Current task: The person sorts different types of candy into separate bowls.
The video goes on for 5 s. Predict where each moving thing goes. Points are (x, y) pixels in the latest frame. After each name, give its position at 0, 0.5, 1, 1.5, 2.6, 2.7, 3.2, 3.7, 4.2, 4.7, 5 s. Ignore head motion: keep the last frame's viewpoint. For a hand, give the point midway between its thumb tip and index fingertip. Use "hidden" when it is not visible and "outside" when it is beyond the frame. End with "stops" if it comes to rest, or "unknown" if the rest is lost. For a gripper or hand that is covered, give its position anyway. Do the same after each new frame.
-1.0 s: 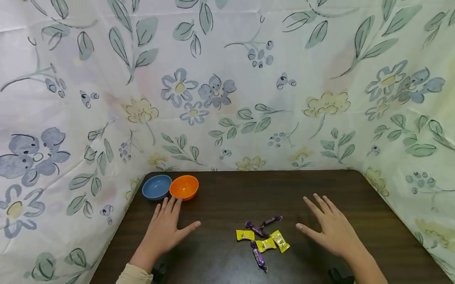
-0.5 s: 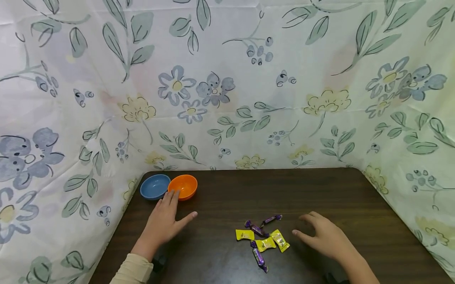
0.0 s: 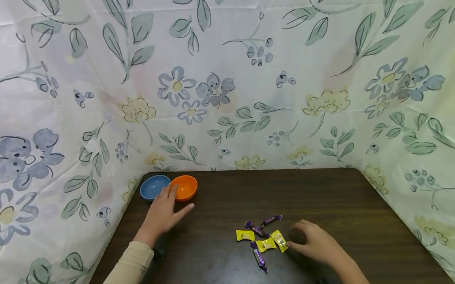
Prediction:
yellow wrapped candy: (279, 241) (279, 241) (279, 240) (279, 239) (279, 236) (279, 236) (276, 229) (270, 224) (259, 218) (251, 212) (243, 207)
left hand: (182, 196) (181, 189) (181, 187) (181, 185) unknown
right hand: (287, 241) (283, 245) (281, 245) (279, 245) (278, 243) (278, 241) (276, 235) (269, 230) (259, 222) (250, 216) (242, 212)

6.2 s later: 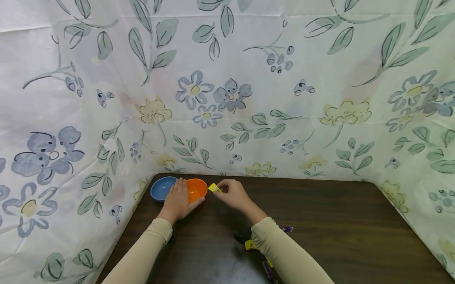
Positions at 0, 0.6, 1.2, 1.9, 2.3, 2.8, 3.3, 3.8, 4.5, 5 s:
yellow wrapped candy: (215, 189) (205, 187) (192, 196) stops
yellow wrapped candy: (251, 245) (251, 245) (251, 245) (251, 245) (251, 245) (253, 244) (250, 242) (245, 233) (233, 207) (219, 194)
right hand: (214, 192) (205, 190) (205, 190) (231, 223) (244, 247) (246, 249) (243, 246) (240, 237) (230, 210) (215, 196)

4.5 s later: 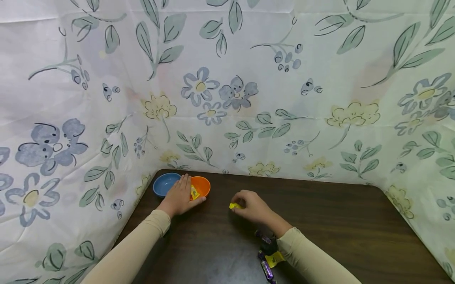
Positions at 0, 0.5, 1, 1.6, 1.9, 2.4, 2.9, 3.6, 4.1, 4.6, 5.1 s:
yellow wrapped candy: (235, 206) (222, 192) (211, 185) (204, 194) stops
yellow wrapped candy: (274, 259) (274, 259) (274, 259) (274, 259) (274, 259) (274, 259) (274, 259) (277, 254) (274, 250) (271, 247) (266, 244)
right hand: (232, 209) (218, 194) (208, 187) (211, 188) (221, 198) (241, 227) (265, 257) (273, 259) (272, 257) (269, 252) (263, 249)

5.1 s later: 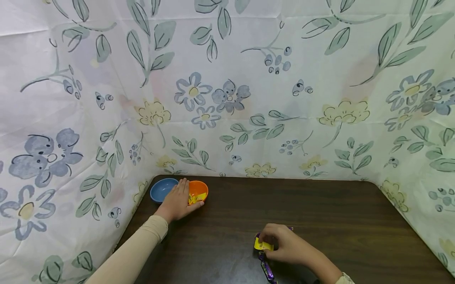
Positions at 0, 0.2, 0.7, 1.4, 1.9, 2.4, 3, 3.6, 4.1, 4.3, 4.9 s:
yellow wrapped candy: (264, 245) (262, 243) (257, 239) (245, 223) (232, 207) (217, 196) (207, 190) (215, 207) (217, 207) (219, 208) (218, 190)
right hand: (261, 249) (260, 249) (255, 244) (243, 228) (231, 211) (215, 199) (206, 193) (209, 198) (217, 212) (218, 212) (215, 194)

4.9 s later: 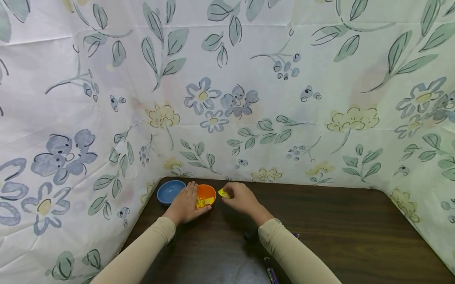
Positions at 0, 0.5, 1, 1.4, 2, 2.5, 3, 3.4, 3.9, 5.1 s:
yellow wrapped candy: (224, 193) (212, 185) (202, 200) stops
purple wrapped candy: (296, 235) (296, 235) (296, 235) (296, 235) (296, 235) (296, 235) (296, 235) (288, 243) stops
right hand: (221, 197) (210, 189) (214, 194) (223, 204) (251, 228) (277, 239) (281, 245) (282, 246) stops

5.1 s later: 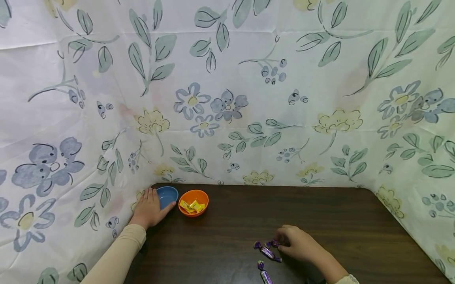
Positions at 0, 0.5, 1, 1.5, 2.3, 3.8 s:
purple wrapped candy: (275, 244) (275, 243) (275, 245) (275, 233) (247, 219) (171, 198)
right hand: (277, 249) (277, 250) (276, 250) (276, 237) (249, 224) (169, 197)

